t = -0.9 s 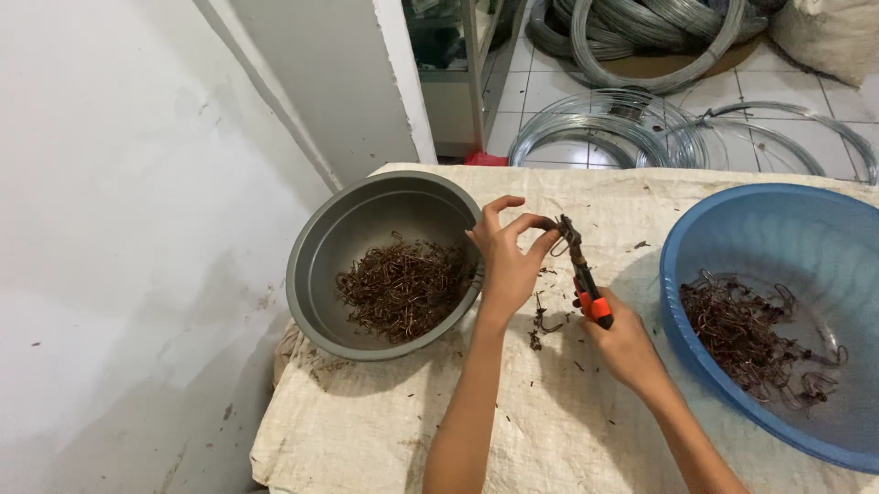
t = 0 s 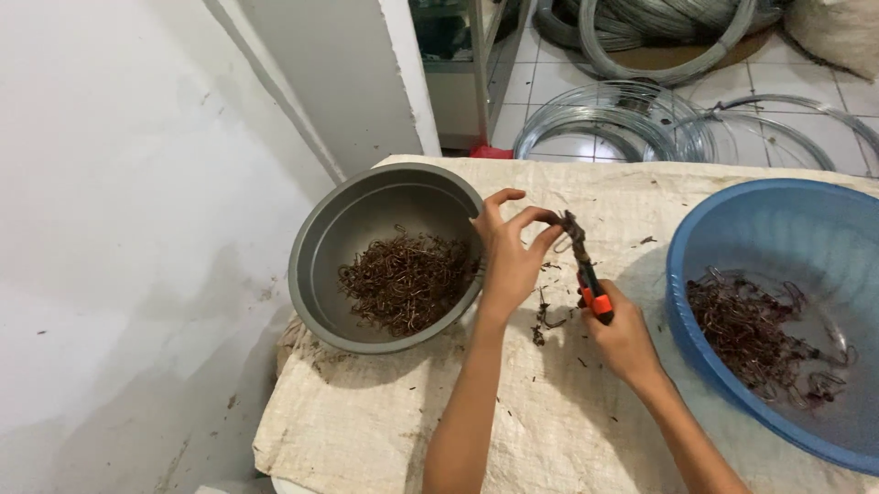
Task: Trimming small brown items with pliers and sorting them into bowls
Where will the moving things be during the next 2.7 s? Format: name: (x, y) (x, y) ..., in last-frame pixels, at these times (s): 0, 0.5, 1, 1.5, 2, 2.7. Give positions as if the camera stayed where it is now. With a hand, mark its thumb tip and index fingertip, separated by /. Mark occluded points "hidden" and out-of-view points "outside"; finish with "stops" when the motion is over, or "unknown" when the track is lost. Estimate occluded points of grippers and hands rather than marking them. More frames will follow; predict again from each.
black and orange pliers: (588, 274) (587, 270) (592, 259) (594, 274) (565, 265) (567, 296)
small brown wire piece: (564, 232) (565, 226) (564, 218) (553, 240) (527, 232) (581, 255)
left hand: (561, 231)/(553, 225) (555, 223)/(552, 219) (559, 232)/(548, 231) (552, 251)/(543, 252) (528, 247)/(522, 245) (573, 261)/(572, 262)
right hand: (588, 313)/(583, 297) (582, 312)/(579, 292) (597, 297)/(600, 282) (606, 316)/(611, 303) (567, 307)/(600, 274) (594, 252)/(587, 246)

